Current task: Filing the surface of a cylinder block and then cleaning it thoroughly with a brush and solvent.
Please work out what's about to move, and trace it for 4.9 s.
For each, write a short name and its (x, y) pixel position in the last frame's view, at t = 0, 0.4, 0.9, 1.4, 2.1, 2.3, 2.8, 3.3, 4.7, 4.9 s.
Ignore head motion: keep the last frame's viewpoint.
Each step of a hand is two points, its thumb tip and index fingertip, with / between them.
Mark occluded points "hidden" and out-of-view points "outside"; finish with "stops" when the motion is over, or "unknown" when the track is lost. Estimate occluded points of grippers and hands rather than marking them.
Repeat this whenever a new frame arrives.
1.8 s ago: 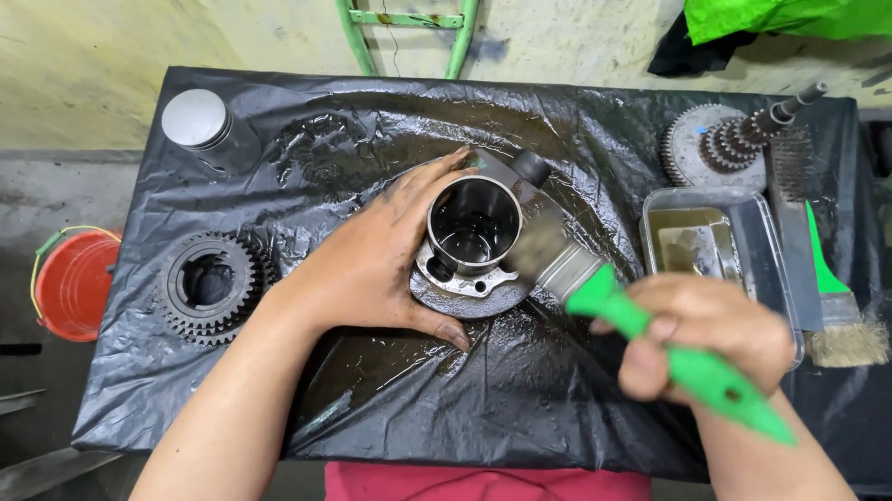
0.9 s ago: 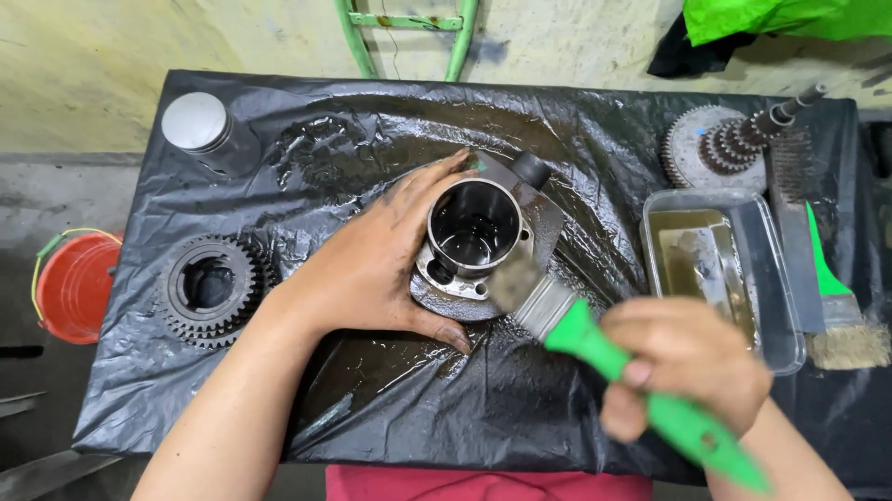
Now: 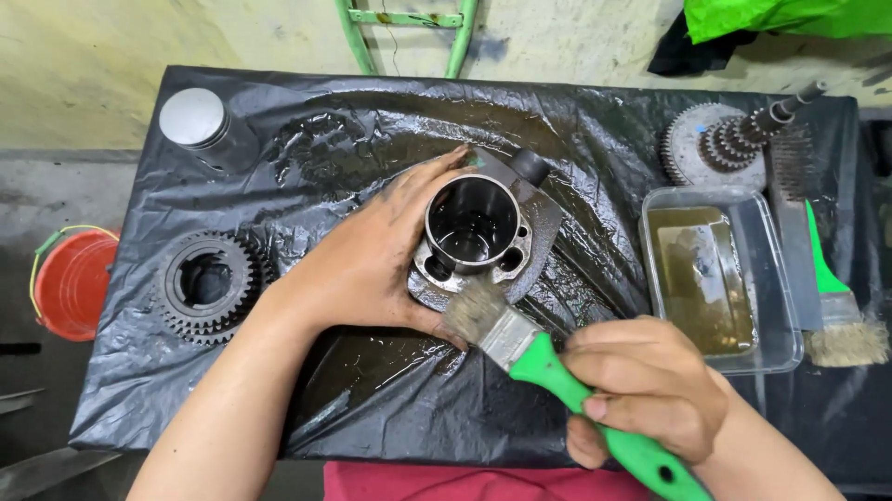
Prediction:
green-handled paintbrush: (571, 392) (602, 366) (596, 380) (646, 345) (621, 380) (637, 359) (635, 340) (615, 348) (663, 297) (667, 265)
right hand: (576, 433)/(618, 397) (598, 403)/(630, 366) (602, 403)/(630, 384) (641, 359)/(660, 348) (618, 404)/(646, 379) (627, 392)/(649, 371) (627, 366)/(649, 346) (609, 362)/(625, 347) (665, 310)/(671, 291) (674, 300)/(712, 260)

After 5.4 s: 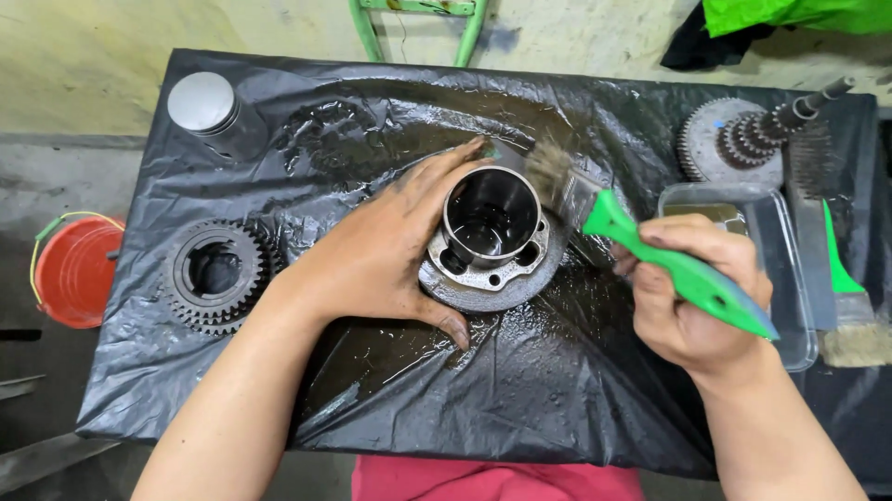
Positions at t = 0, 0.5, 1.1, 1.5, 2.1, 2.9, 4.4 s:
green-handled paintbrush: (645, 245) (686, 290) (654, 387) (612, 389) (615, 387) (606, 389) (658, 255)
right hand: (649, 273)/(660, 241) (694, 313)/(693, 276) (655, 445)/(688, 377) (596, 453)/(635, 399) (611, 460)/(652, 387) (597, 431)/(639, 393) (648, 260)/(694, 249)

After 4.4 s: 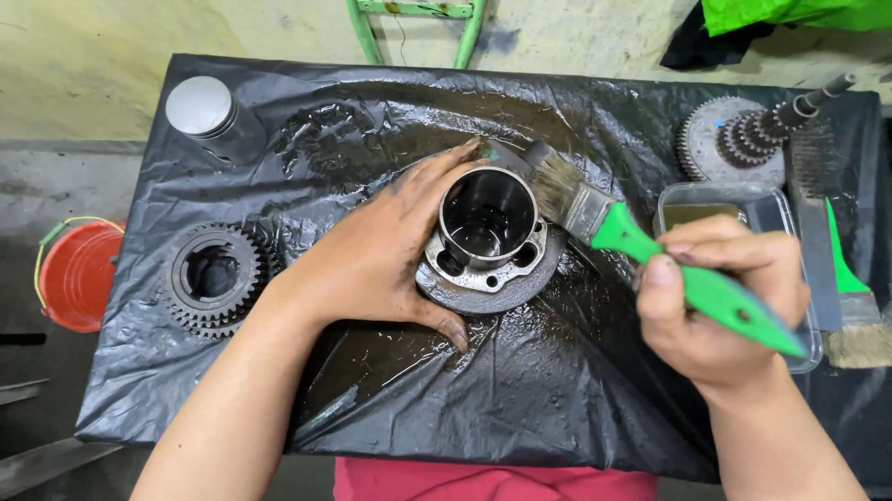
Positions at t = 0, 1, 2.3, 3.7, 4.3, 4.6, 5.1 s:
green-handled paintbrush: (655, 253) (692, 334) (634, 367) (533, 346) (688, 306) (697, 267) (677, 249)
left hand: (465, 355)/(484, 163) (465, 354)/(483, 161) (464, 354)/(482, 162) (447, 358)/(481, 162) (452, 322)/(473, 156) (457, 344)/(483, 167) (476, 350)/(486, 165)
right hand: (645, 259)/(691, 247) (701, 349)/(706, 329) (637, 415)/(641, 357) (525, 391)/(540, 350) (689, 314)/(738, 300) (714, 287)/(768, 261) (679, 260)/(732, 237)

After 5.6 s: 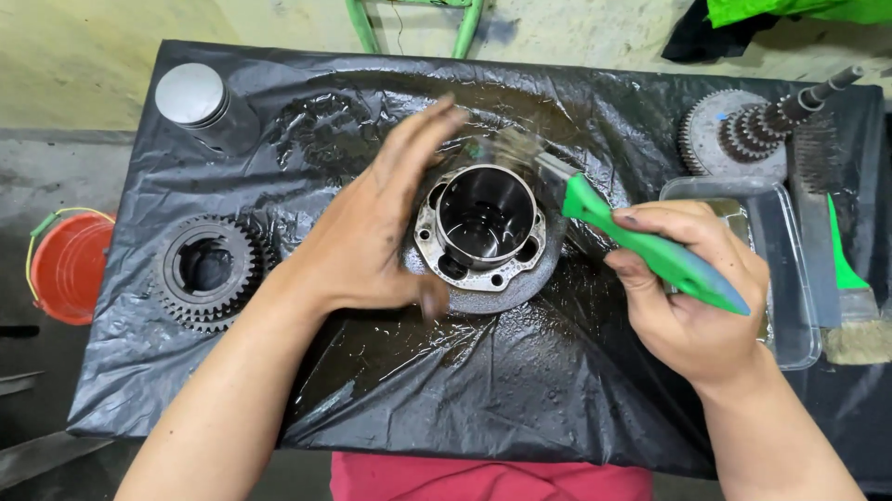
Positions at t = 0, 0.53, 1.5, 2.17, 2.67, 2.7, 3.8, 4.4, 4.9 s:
green-handled paintbrush: (617, 227) (630, 213) (652, 367) (503, 338) (622, 347) (638, 345) (715, 275) (719, 255) (712, 257)
left hand: (450, 309)/(457, 124) (412, 236)/(363, 97) (391, 204)/(392, 100) (315, 162)/(377, 93) (324, 161)/(386, 100) (329, 162)/(392, 104) (414, 206)/(463, 165) stops
right hand: (619, 251)/(638, 225) (638, 227)/(648, 214) (652, 400)/(652, 361) (488, 376)/(510, 333) (625, 353)/(622, 343) (640, 348)/(637, 339) (747, 273)/(762, 258) (746, 237)/(757, 231) (717, 255)/(755, 238)

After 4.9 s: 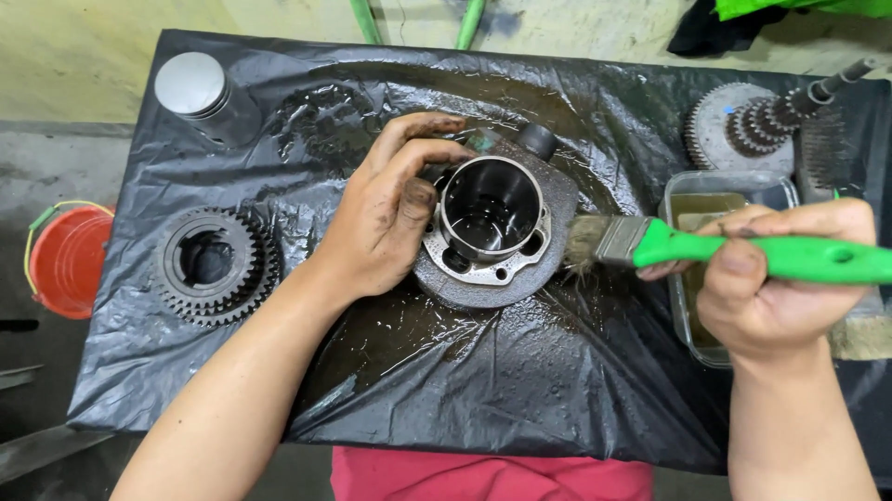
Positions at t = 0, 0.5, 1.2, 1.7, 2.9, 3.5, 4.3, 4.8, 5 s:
green-handled paintbrush: (718, 249) (710, 329) (713, 293) (735, 217) (721, 239) (728, 260) (700, 327) (673, 369) (688, 331)
right hand: (724, 247)/(762, 230) (716, 352)/(724, 311) (740, 272)/(747, 291) (788, 200)/(802, 202) (755, 207)/(766, 213) (773, 245)/(743, 254) (705, 345)/(728, 315) (675, 379)/(690, 354) (697, 354)/(707, 330)

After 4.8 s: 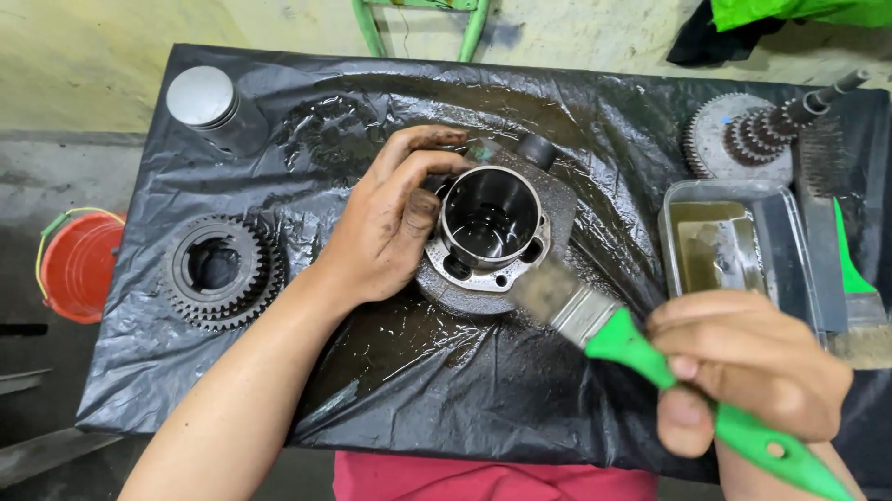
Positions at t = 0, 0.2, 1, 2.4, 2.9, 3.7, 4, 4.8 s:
green-handled paintbrush: (669, 374) (684, 337) (662, 329) (642, 339) (660, 339) (673, 313) (669, 313) (681, 307)
right hand: (671, 384)/(685, 360) (692, 359)/(702, 336) (668, 354)/(675, 326) (666, 382)/(666, 342) (666, 388)/(675, 337) (671, 363)/(687, 317) (667, 348)/(684, 309) (682, 354)/(688, 307)

